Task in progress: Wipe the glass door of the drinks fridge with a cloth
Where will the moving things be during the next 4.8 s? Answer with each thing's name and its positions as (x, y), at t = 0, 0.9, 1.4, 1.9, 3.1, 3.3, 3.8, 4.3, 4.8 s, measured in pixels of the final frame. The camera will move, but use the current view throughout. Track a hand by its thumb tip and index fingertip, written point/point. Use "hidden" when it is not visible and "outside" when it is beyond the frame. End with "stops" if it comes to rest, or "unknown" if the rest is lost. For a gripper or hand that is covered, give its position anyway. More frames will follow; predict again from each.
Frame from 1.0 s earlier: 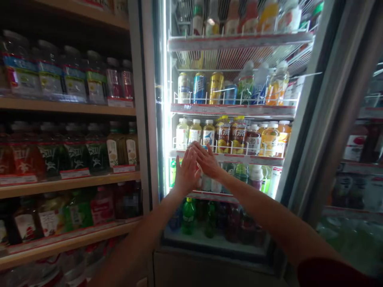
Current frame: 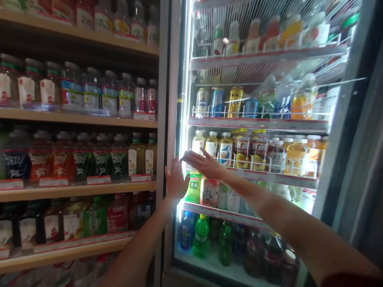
small beige cloth: (188, 155) (216, 142) (245, 139) (267, 148) (340, 159) (297, 160) (309, 180) (306, 190) (283, 188)
left hand: (187, 173)/(182, 159) (204, 166)/(200, 149) (224, 171)/(223, 153) (242, 175)/(244, 157) (267, 183)/(272, 162) (268, 185)/(273, 164) (274, 204)/(276, 183) (267, 215)/(268, 194) (247, 215)/(247, 196)
right hand: (197, 161)/(184, 156) (222, 157)/(211, 146) (244, 158)/(238, 144) (263, 164)/(259, 150) (316, 172)/(325, 155) (299, 175)/(301, 158) (307, 196)/(311, 179) (294, 203)/(292, 186) (275, 203)/(270, 188)

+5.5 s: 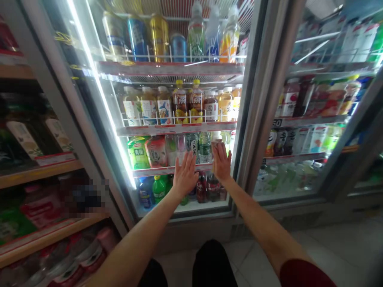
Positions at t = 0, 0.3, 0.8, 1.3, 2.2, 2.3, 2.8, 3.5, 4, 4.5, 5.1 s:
small beige cloth: (218, 145) (211, 148) (185, 159) (175, 154) (156, 170) (154, 175) (180, 165) (209, 167) (230, 168) (201, 161) (155, 152)
left hand: (195, 172)/(194, 156) (189, 175)/(187, 160) (176, 181)/(173, 165) (168, 185)/(164, 168) (148, 194)/(143, 179) (148, 195)/(143, 179) (165, 195)/(161, 178) (191, 191)/(190, 175) (204, 187)/(203, 172) (181, 191)/(178, 175) (166, 173)/(164, 160)
right hand: (217, 157)/(215, 145) (210, 161)/(208, 149) (189, 166)/(180, 158) (182, 169)/(172, 161) (164, 180)/(150, 176) (165, 180)/(150, 177) (186, 177)/(174, 171) (211, 176)/(205, 167) (228, 176)/(227, 164) (202, 173)/(196, 162) (164, 164)/(151, 153)

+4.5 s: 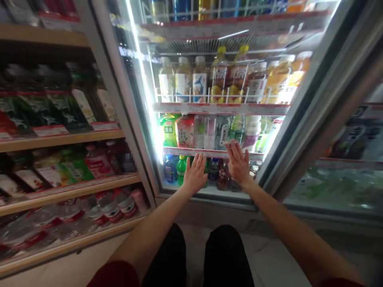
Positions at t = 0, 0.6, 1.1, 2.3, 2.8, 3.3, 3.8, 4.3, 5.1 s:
small beige cloth: (232, 146) (186, 130) (187, 119) (172, 87) (151, 57) (130, 30) (172, 33) (204, 22) (193, 20)
left hand: (205, 173)/(204, 157) (194, 153)/(193, 139) (188, 129)/(187, 122) (168, 102)/(168, 84) (159, 76)/(157, 55) (151, 55)/(145, 31) (171, 56)/(175, 33) (195, 48)/(205, 22) (195, 50)/(202, 19)
right hand: (230, 160)/(226, 147) (192, 143)/(181, 130) (216, 116)/(212, 100) (229, 103)/(229, 83) (229, 102)/(229, 81) (229, 102)/(230, 80) (230, 99)/(231, 76) (236, 80)/(241, 49) (239, 81)/(242, 51)

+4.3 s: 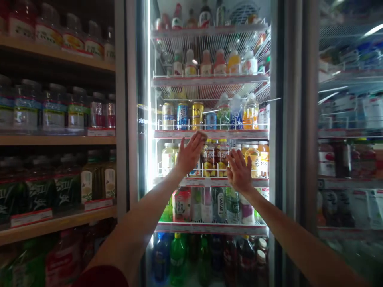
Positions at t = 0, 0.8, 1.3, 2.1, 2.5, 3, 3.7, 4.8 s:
small beige cloth: (200, 138) (194, 137) (190, 139) (233, 136) (248, 139) (279, 141) (230, 138) (167, 156)
left hand: (195, 149)/(201, 137) (195, 151)/(199, 137) (189, 159)/(180, 141) (184, 161)/(178, 145) (198, 163)/(196, 147) (208, 163)/(206, 146) (192, 158)/(186, 143) (155, 170)/(147, 156)
right hand: (227, 168)/(226, 154) (228, 168)/(227, 154) (182, 151)/(183, 141) (225, 151)/(224, 134) (238, 153)/(240, 137) (261, 153)/(268, 137) (226, 152)/(225, 136) (174, 166)/(163, 154)

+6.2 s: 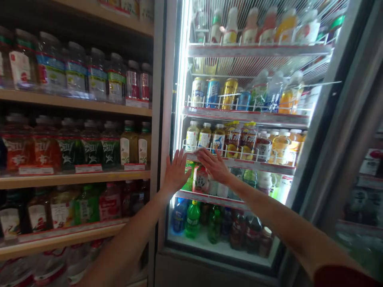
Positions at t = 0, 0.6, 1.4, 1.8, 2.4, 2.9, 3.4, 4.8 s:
small beige cloth: (200, 153) (223, 147) (255, 147) (280, 144) (309, 142) (244, 148) (223, 141) (175, 182)
left hand: (190, 167)/(187, 153) (208, 172)/(205, 156) (243, 166)/(244, 148) (254, 166)/(256, 148) (247, 164)/(250, 147) (223, 165)/(222, 149) (196, 168)/(191, 154) (168, 208)/(165, 192)
right hand: (207, 163)/(197, 153) (226, 161)/(218, 149) (259, 159)/(257, 145) (277, 156)/(279, 142) (285, 156)/(297, 141) (244, 160)/(245, 146) (220, 160)/(216, 146) (182, 195)/(171, 189)

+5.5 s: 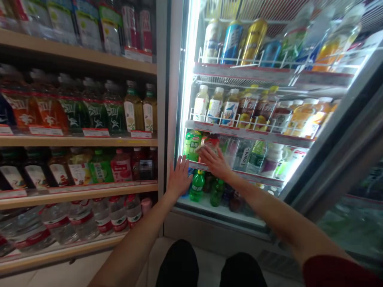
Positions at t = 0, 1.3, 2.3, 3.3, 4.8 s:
small beige cloth: (203, 151) (270, 143) (296, 166) (206, 180) (219, 183)
left hand: (191, 174)/(189, 160) (247, 170)/(248, 153) (266, 180)/(269, 164) (197, 194)/(195, 180) (212, 198)/(211, 182)
right hand: (207, 162)/(198, 154) (265, 161)/(262, 147) (292, 176)/(296, 162) (213, 189)/(203, 183) (227, 192)/(217, 184)

